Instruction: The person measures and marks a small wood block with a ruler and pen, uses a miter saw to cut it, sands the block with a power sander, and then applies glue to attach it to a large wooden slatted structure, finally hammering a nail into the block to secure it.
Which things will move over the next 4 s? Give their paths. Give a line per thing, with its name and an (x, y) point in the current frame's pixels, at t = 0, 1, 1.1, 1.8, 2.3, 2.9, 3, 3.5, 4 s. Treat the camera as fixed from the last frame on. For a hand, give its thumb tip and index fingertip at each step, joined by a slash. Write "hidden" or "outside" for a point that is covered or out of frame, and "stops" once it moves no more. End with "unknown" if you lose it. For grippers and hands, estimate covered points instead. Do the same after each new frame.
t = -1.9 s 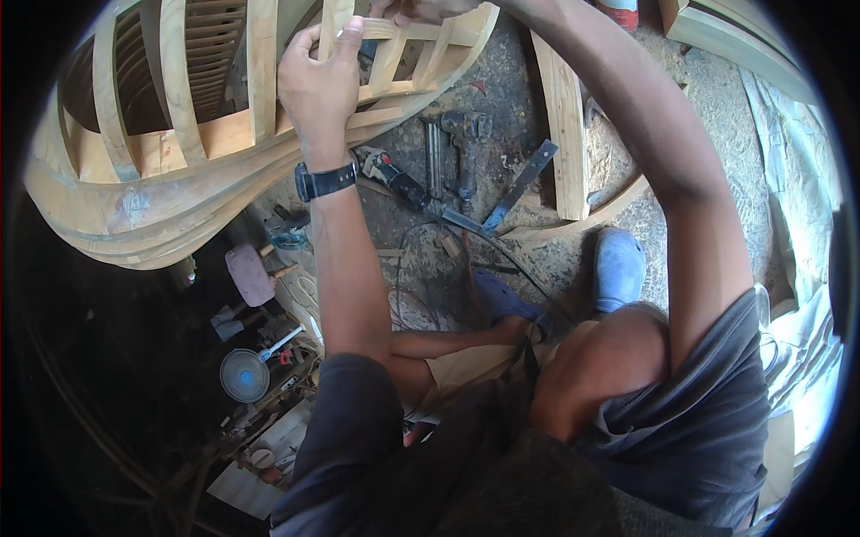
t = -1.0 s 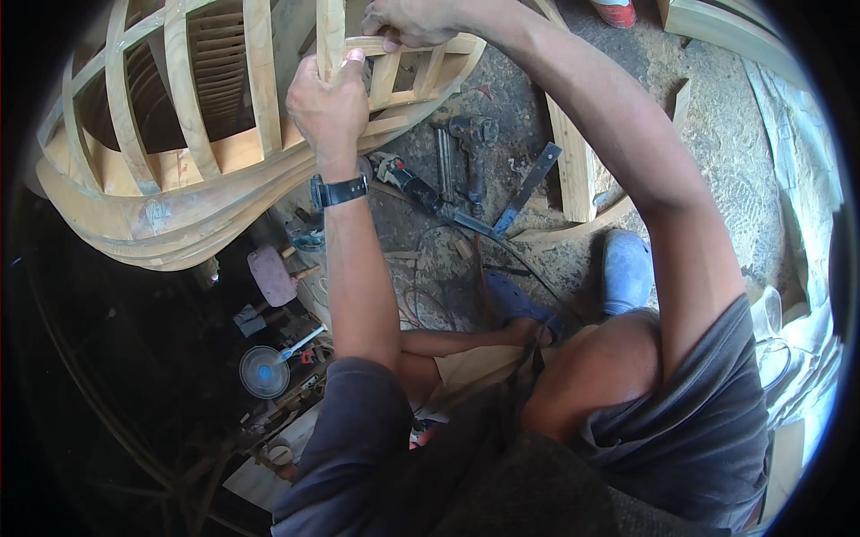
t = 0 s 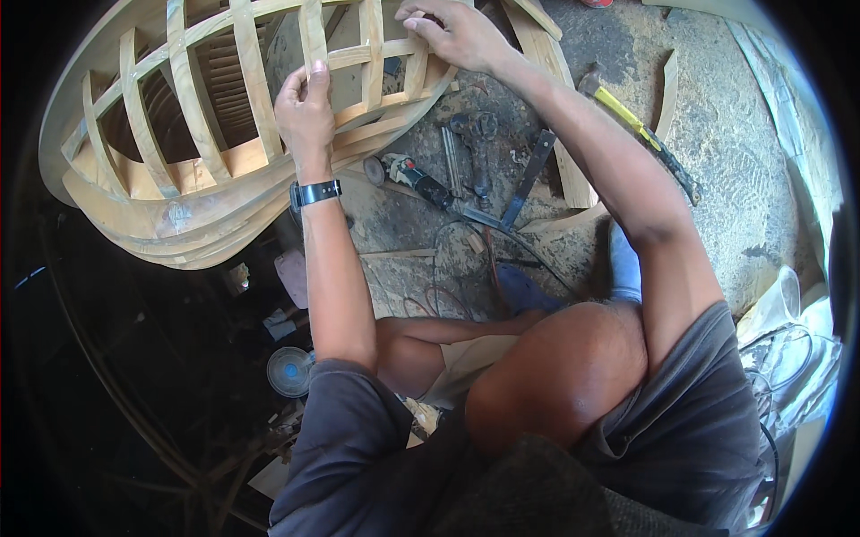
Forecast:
left hand: (318, 63)/(322, 68) (343, 52)/(322, 59) (343, 57)/(321, 61) (343, 52)/(325, 58) (350, 57)/(329, 60) (323, 89)/(315, 69) (318, 99)/(307, 70) (376, 167)/(345, 131) (376, 164)/(356, 132)
right hand: (413, 23)/(404, 12) (380, 48)/(374, 43) (381, 46)/(375, 41) (378, 41)/(366, 38) (359, 40)/(348, 31) (471, 127)/(467, 119) (473, 134)/(470, 124) (474, 122)/(477, 112) (455, 149)/(467, 151)

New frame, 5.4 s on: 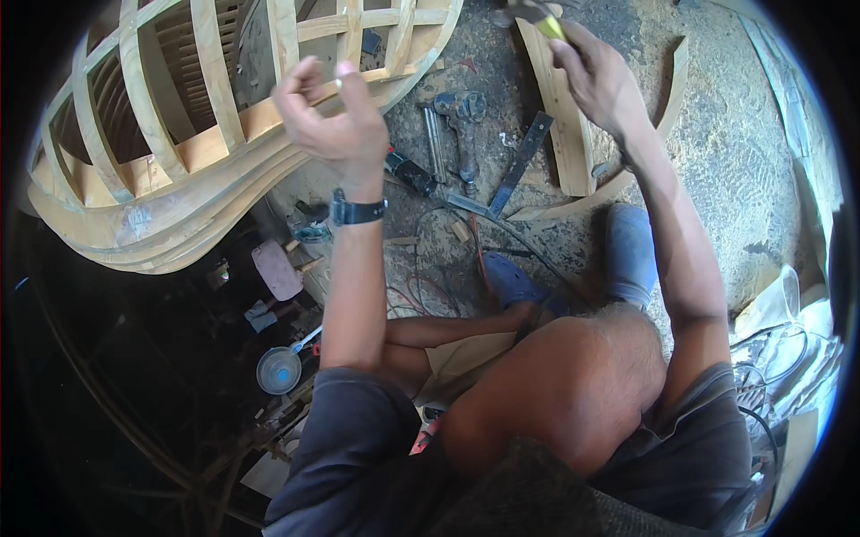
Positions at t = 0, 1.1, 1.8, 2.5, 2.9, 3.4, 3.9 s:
claw hammer with yellow and black handle: (575, 56) hidden hidden hidden hidden (540, 70) (510, 74)
left hand: (358, 58)/(318, 55) (384, 21)/(365, 42) (384, 22)/(364, 44) (383, 23)/(362, 45) (382, 22)/(360, 40) (370, 13)/(352, 30) (370, 13)/(355, 34)
right hand: (554, 41)/(550, 28) outside outside (440, 2)/outside (452, 7)/outside (506, 77)/(474, 65) (481, 75)/(451, 59)

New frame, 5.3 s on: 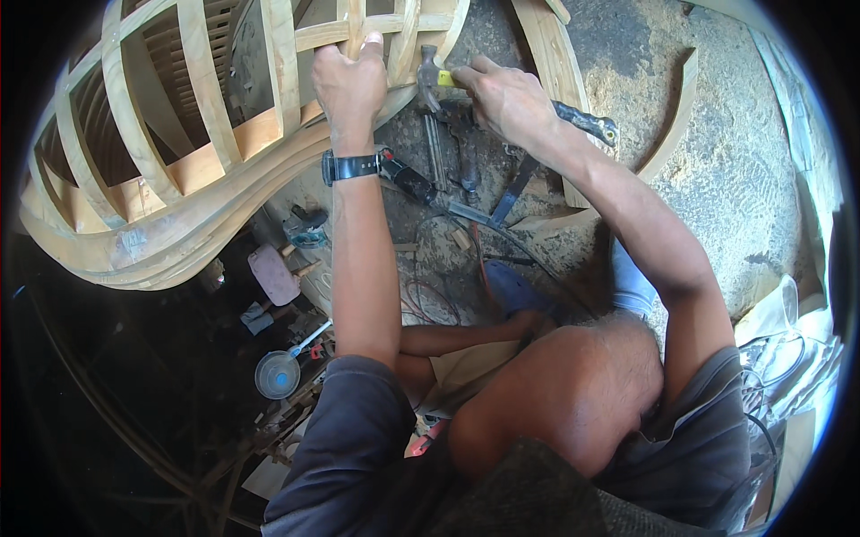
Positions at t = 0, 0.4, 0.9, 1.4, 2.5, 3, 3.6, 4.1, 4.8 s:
claw hammer with yellow and black handle: (513, 99) (516, 116) (490, 23) (462, 73) (420, 11) (465, 51) (429, 39) outside (426, 169)
left hand: (377, 33)/(356, 53) (370, 48)/(344, 48) (346, 38)/(331, 33) (310, 38)/(332, 42) (302, 66)/(295, 59) (287, 36)/(282, 50) (293, 40)/(288, 51) (314, 91)/(286, 80) (278, 122)/(306, 76)
right hand: (483, 100)/(468, 79) (485, 112)/(475, 93) (487, 22)/outside (433, 65)/(417, 27) outside (454, 40)/(438, 26) (408, 33)/(395, 19) (392, 8)/outside (444, 177)/(393, 145)

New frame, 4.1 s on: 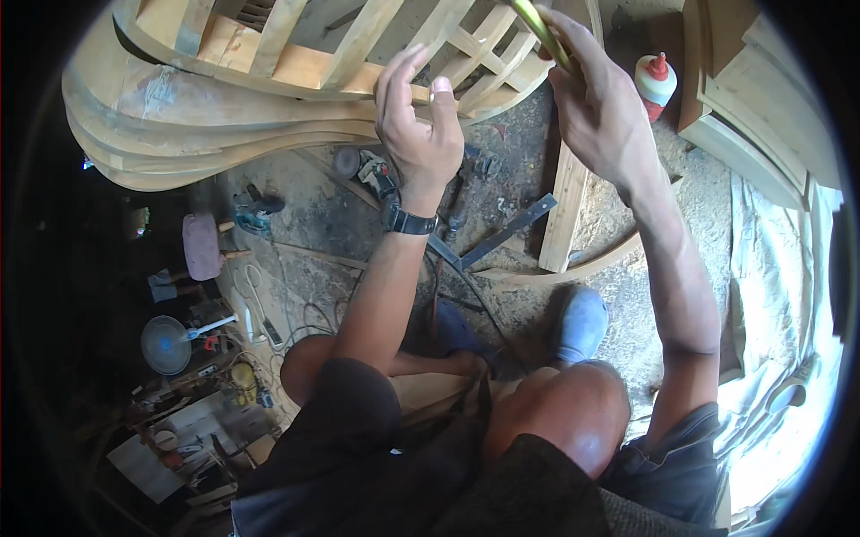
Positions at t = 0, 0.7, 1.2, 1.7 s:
claw hammer with yellow and black handle: (555, 50) (480, 188) (418, 151) (382, 125)
left hand: (443, 77)/(424, 52) (358, 82)/(396, 61) (400, 153)/(449, 146) (377, 129)/(406, 116)
right hand: (556, 67)/(538, 8) (492, 201)/(461, 156) (418, 170)/(405, 134) (451, 212)/(447, 176)

